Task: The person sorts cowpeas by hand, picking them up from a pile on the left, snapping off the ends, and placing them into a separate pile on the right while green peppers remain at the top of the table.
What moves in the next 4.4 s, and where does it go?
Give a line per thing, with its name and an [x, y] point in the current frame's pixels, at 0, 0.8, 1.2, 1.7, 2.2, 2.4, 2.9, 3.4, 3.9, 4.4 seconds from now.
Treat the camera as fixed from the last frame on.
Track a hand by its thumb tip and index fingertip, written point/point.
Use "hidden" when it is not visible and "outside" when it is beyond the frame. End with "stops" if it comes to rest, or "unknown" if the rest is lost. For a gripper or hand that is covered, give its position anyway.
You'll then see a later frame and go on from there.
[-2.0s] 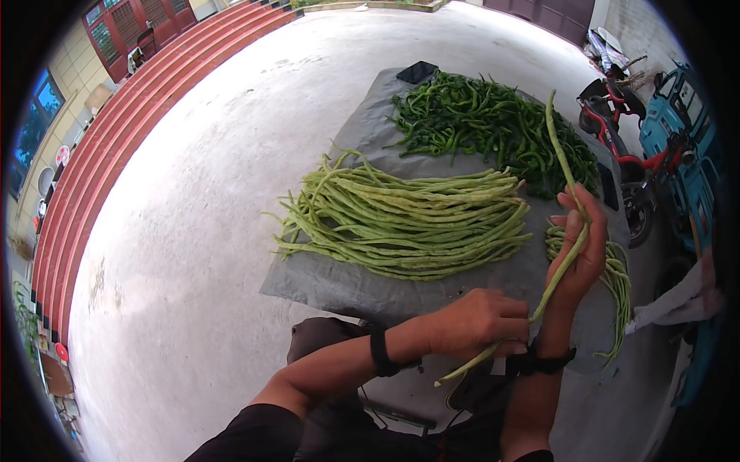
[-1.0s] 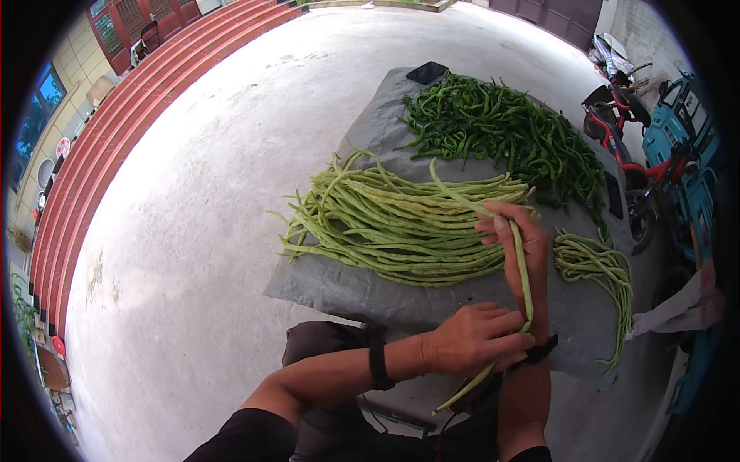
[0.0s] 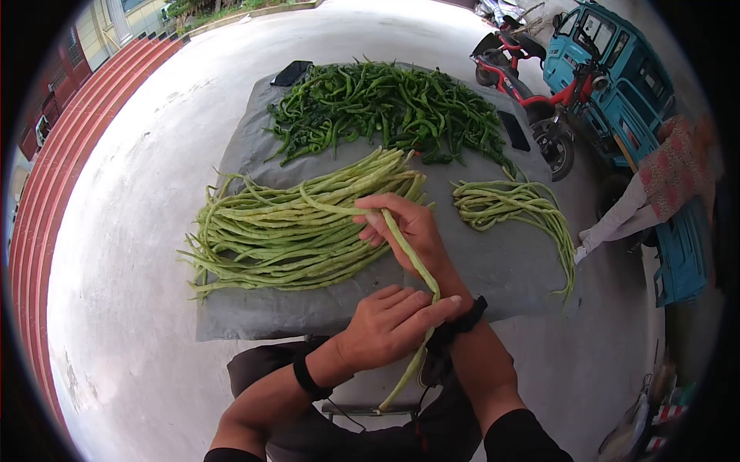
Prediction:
long green cowpea pod: [410, 254] [445, 221] [421, 230] [417, 218] [386, 214] [365, 215] [348, 249] [324, 252] hidden hidden
left hand: [430, 317]/[456, 296] [407, 254]/[412, 222] [409, 242]/[411, 223] [374, 231]/[377, 217] [321, 230]/[316, 217] [299, 230]/[293, 226] [255, 262]/[255, 257] [245, 265]/[247, 258] [290, 247]/[288, 240] [353, 251]/[350, 246]
right hand: [370, 216]/[358, 205] [432, 215]/[416, 215] [437, 223]/[420, 227] [498, 190]/[485, 194] [498, 187]/[485, 190] [490, 187]/[478, 191] [443, 200]/[440, 202] [429, 197]/[429, 193] [522, 195]/[523, 190] [511, 226]/[514, 219]

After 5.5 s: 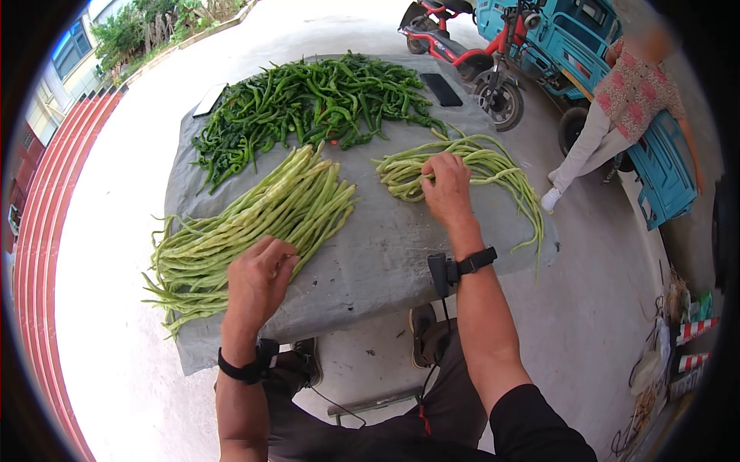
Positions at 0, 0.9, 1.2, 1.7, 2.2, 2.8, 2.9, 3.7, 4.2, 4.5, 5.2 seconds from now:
long pale bumpy cowpea pod: [476, 174] [411, 213] [374, 230] [365, 244] [362, 238] [365, 229] [365, 228] [296, 237] [276, 230] [263, 235] [274, 256]
left hand: [294, 260]/[290, 256] [321, 253]/[318, 240] [344, 248]/[335, 212] [357, 253]/[355, 230] [353, 250]/[353, 244] [339, 250]/[339, 246] [334, 251]/[332, 247] [233, 274]/[220, 257] [199, 269]/[193, 265] [181, 266]/[181, 266] [181, 265]/[183, 258]
right hand: [428, 179]/[428, 171] [354, 195]/[355, 183] [324, 216]/[327, 205] [322, 225]/[337, 213] [418, 143]/[420, 147] [494, 134]/[478, 130] [499, 135]/[483, 132] [434, 140]/[429, 139] [418, 140]/[413, 142] [409, 141]/[404, 143] [407, 141]/[407, 142]

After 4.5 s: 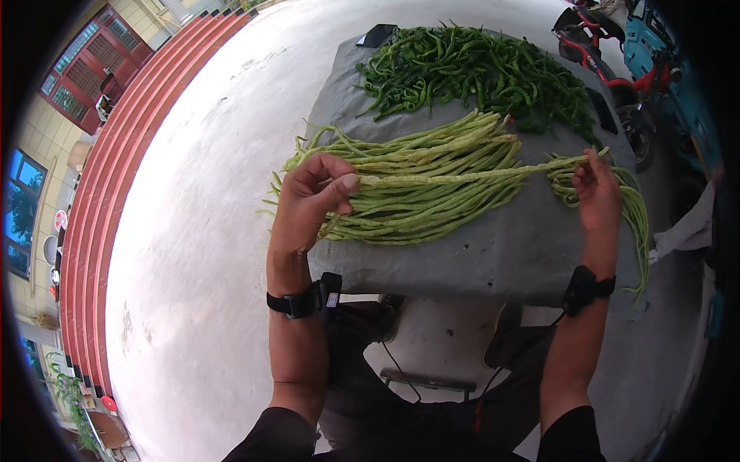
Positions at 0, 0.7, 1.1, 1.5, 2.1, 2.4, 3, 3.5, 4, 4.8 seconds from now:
long pale bumpy cowpea pod: [428, 180] [432, 205] [414, 218] [402, 214] [412, 215] [420, 212] hidden hidden hidden hidden
long green cowpea pod: hidden hidden hidden hidden hidden hidden hidden hidden [621, 208] [585, 202]
left hand: [354, 178]/[350, 177] [349, 177]/[350, 171] [317, 185]/[311, 179] [297, 187]/[287, 181] [297, 176]/[288, 173] [318, 159]/[313, 159] [438, 168]/[434, 167] [461, 181]/[460, 179] [464, 183]/[464, 181] [505, 204]/[503, 199]
right hand: [594, 152]/[587, 151] [594, 152]/[591, 152] [549, 150]/[545, 155] [514, 157]/[514, 168] [543, 157]/[543, 159] [593, 166]/[592, 167] [617, 207]/[619, 203] [591, 208]/[590, 195] [593, 209]/[594, 197] [554, 189]/[564, 184]

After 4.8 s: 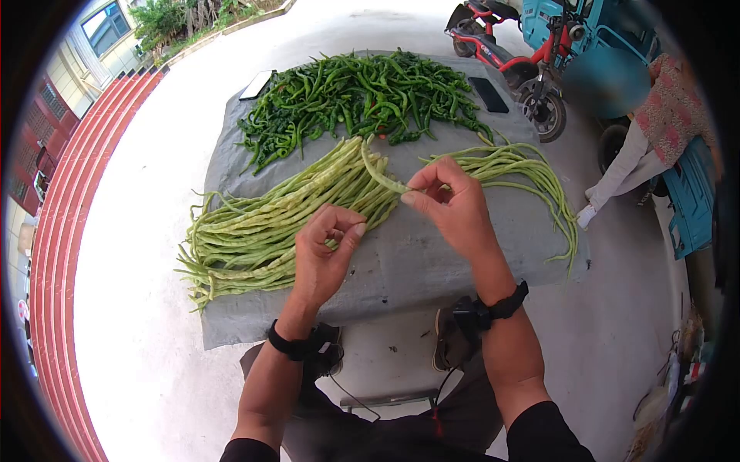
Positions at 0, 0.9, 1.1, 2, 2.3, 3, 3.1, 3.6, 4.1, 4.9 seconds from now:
long green cowpea pod: [445, 199] [350, 237] [347, 238] [298, 223] [294, 231] hidden hidden hidden hidden hidden
long green cowpea pod: hidden hidden hidden hidden hidden hidden hidden hidden [522, 188] [500, 214]
left hand: [361, 227]/[358, 223] [366, 237]/[361, 230] [362, 239]/[357, 229] [278, 235]/[275, 229] [276, 240]/[275, 235] [283, 229]/[279, 229] [293, 229]/[288, 228] [338, 228]/[334, 228] [345, 231]/[340, 230] [361, 239]/[357, 237]
right hand: [406, 198]/[417, 189] [375, 208]/[374, 204] [377, 203]/[374, 200] [378, 180]/[379, 189] [360, 184]/[362, 191] [425, 160]/[426, 160] [463, 159]/[463, 159] [487, 197]/[491, 187] [481, 198]/[477, 187] [458, 197]/[460, 190]

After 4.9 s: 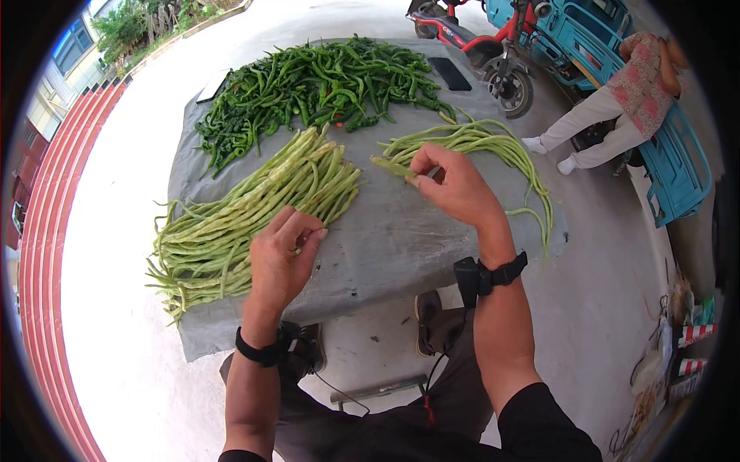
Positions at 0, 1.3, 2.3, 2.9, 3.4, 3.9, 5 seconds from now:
long green cowpea pod: [465, 194] [349, 234] [249, 240] [256, 237] hidden hidden hidden
left hand: [319, 233]/[315, 231] [312, 247]/[330, 249] [193, 268]/[196, 263] [196, 270]/[193, 256] [254, 241]/[249, 234] [279, 233]/[276, 229] [303, 234]/[300, 232]
right hand: [419, 180]/[420, 173] [514, 113]/[494, 109] [344, 156]/[353, 153] [369, 145]/[375, 138] [426, 163]/[428, 156] [454, 163]/[450, 151] [419, 155]/[426, 145]

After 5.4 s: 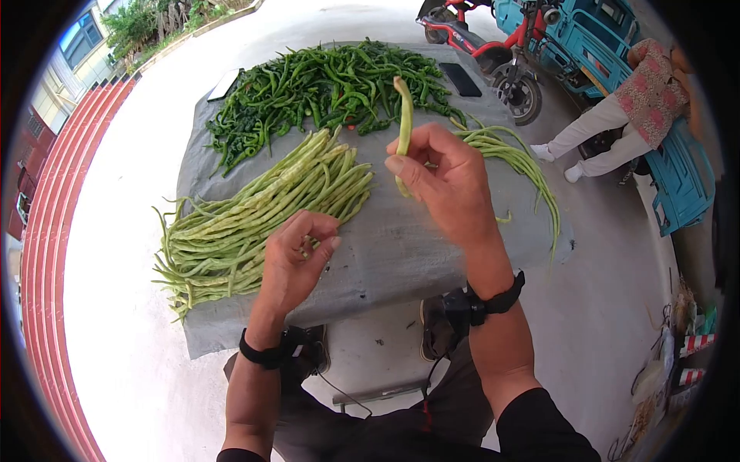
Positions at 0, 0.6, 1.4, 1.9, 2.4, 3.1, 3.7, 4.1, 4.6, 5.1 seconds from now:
long thick pale cowpea pod: [407, 191] [377, 217] [253, 224] [243, 231] [249, 228] hidden hidden hidden hidden hidden
left hand: [336, 244]/[334, 229] [362, 256]/[374, 247] [195, 266]/[190, 263] [181, 265]/[180, 257] [202, 262]/[201, 255] [246, 234]/[242, 233] [319, 234]/[317, 232] [332, 238]/[330, 236] [337, 242]/[336, 241] [344, 244]/[342, 241]
right hand: [390, 162]/[395, 154] [494, 112]/[476, 103] [407, 143]/[398, 141] [357, 158]/[359, 155] [355, 161]/[360, 150] [411, 163]/[412, 157] [481, 167]/[481, 159] [451, 175]/[446, 163] [444, 182]/[435, 164] [443, 175]/[438, 164]

